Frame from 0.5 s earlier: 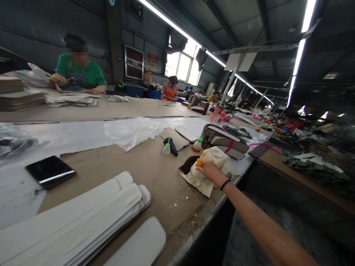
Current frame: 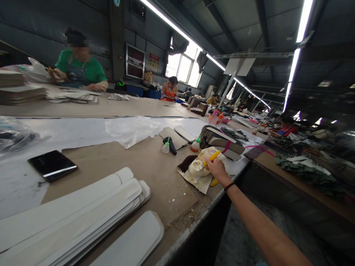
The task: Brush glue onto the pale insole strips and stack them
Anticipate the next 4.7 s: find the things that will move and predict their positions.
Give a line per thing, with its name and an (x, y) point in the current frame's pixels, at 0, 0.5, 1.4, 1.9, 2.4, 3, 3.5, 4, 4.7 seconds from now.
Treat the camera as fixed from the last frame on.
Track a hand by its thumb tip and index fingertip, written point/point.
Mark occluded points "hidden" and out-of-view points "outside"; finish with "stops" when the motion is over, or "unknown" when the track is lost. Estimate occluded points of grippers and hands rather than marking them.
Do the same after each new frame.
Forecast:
yellow-handled glue brush: (211, 158) (206, 171) outside (152, 225) outside outside outside outside outside
right hand: (207, 158)/(207, 165) (196, 170)/(200, 179) outside (142, 226)/(140, 228) outside outside outside outside outside

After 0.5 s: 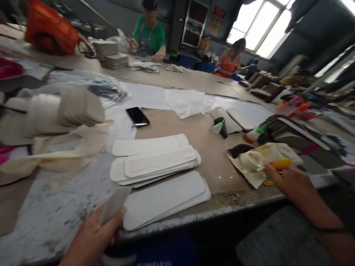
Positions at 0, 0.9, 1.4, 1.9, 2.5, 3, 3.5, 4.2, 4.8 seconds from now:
yellow-handled glue brush: (276, 166) (179, 197) (212, 188) (184, 208) (149, 214) (181, 213) (144, 203) (141, 202) (197, 178)
bundle of thin translucent strips: (114, 208) (109, 213) hidden hidden (110, 233) (138, 251) (101, 220) (111, 211) (112, 212)
thin translucent strip: hidden hidden hidden hidden hidden (166, 209) (154, 223) (163, 213) (160, 202)
right hand: (259, 161)/(261, 172) (166, 192)/(167, 196) (203, 184)/(200, 184) (167, 205)/(159, 211) (123, 222)/(137, 225) (163, 210)/(165, 217) (141, 217)/(153, 218) (141, 211)/(149, 206) (197, 185)/(198, 185)

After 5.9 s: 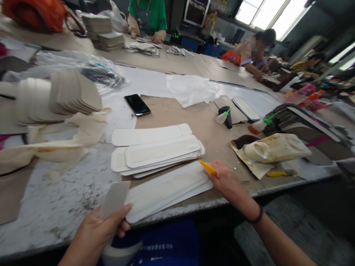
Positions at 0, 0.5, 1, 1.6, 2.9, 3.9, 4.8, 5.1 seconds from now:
yellow-handled glue brush: (210, 169) (216, 178) (214, 174) (209, 161) (217, 189) (158, 202) (150, 187) (147, 188)
bundle of thin translucent strips: (114, 203) (94, 211) (85, 206) (114, 201) (118, 204) (109, 224) (134, 258) (137, 249)
pale insole strip: (166, 190) (161, 194) (155, 197) (170, 192) stops
thin translucent strip: (166, 189) (162, 193) (156, 197) hidden hidden hidden hidden hidden
thin translucent strip: hidden hidden hidden hidden hidden (144, 195) (174, 206) (174, 206)
left hand: (134, 204)/(126, 217) (113, 205)/(103, 225) (116, 204)/(106, 210) (130, 197)/(123, 212) (134, 206)/(127, 224) (138, 220)/(133, 217) (114, 240)/(132, 234) (120, 232)/(133, 233)
right hand: (207, 169)/(205, 172) (198, 179)/(208, 185) (199, 173)/(206, 184) (201, 152)/(192, 164) (204, 181)/(203, 185) (136, 206)/(142, 215) (150, 199)/(160, 199) (148, 198)/(154, 197)

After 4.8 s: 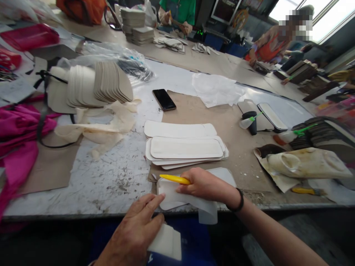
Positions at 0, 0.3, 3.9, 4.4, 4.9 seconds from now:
yellow-handled glue brush: (177, 180) (174, 180) (303, 156) (307, 161) (335, 182)
bundle of thin translucent strips: (165, 241) (166, 233) hidden hidden (152, 189)
thin translucent strip: (191, 202) (193, 200) (179, 139) stops
left hand: (146, 221)/(162, 219) (151, 215)/(161, 218) unknown
right hand: (178, 191)/(187, 193) (175, 190)/(180, 190) (290, 155)/(293, 163) (294, 158)/(297, 162) (313, 169)/(309, 177)

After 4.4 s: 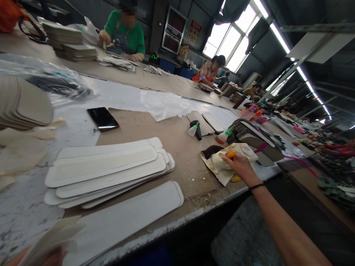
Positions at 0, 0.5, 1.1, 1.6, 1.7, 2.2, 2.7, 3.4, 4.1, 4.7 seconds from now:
yellow-handled glue brush: (230, 155) (241, 168) (139, 215) (130, 224) (138, 220) (195, 195) (152, 254) (77, 260) outside (156, 211)
bundle of thin translucent strips: hidden (42, 255) (39, 260) (45, 256) (44, 257) (49, 255) (48, 255) outside outside outside
thin translucent strip: hidden hidden hidden hidden hidden hidden hidden hidden outside (135, 211)
right hand: (222, 155)/(226, 157) (229, 162)/(230, 169) (120, 212)/(129, 215) (109, 220)/(120, 225) (121, 216)/(129, 221) (182, 190)/(183, 192) (140, 238)/(135, 238) outside outside (136, 212)/(145, 216)

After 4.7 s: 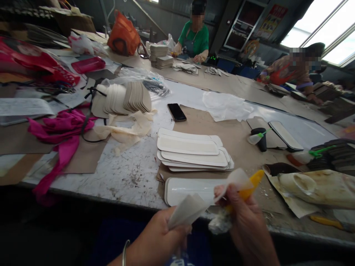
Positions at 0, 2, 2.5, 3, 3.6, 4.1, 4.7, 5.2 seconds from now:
yellow-handled glue brush: (243, 194) (229, 182) (230, 184) (237, 195) (261, 201) (249, 194) (250, 187) (232, 145)
bundle of thin translucent strips: (186, 213) hidden hidden (164, 187) (148, 187) (148, 180) (148, 173) (157, 139)
pale insole strip: (201, 192) (201, 192) (201, 192) (201, 192) (199, 192) (187, 193) (196, 180) (193, 145)
thin translucent strip: (230, 185) (197, 194) (195, 194) (199, 192) (199, 192) (187, 193) (196, 181) (193, 145)
right hand: (227, 186)/(226, 194) (231, 187)/(235, 190) (231, 190)/(234, 191) (243, 199)/(235, 192) (240, 189)/(241, 193) (230, 186)/(236, 196) (234, 174)/(236, 186) (221, 146)/(228, 155)

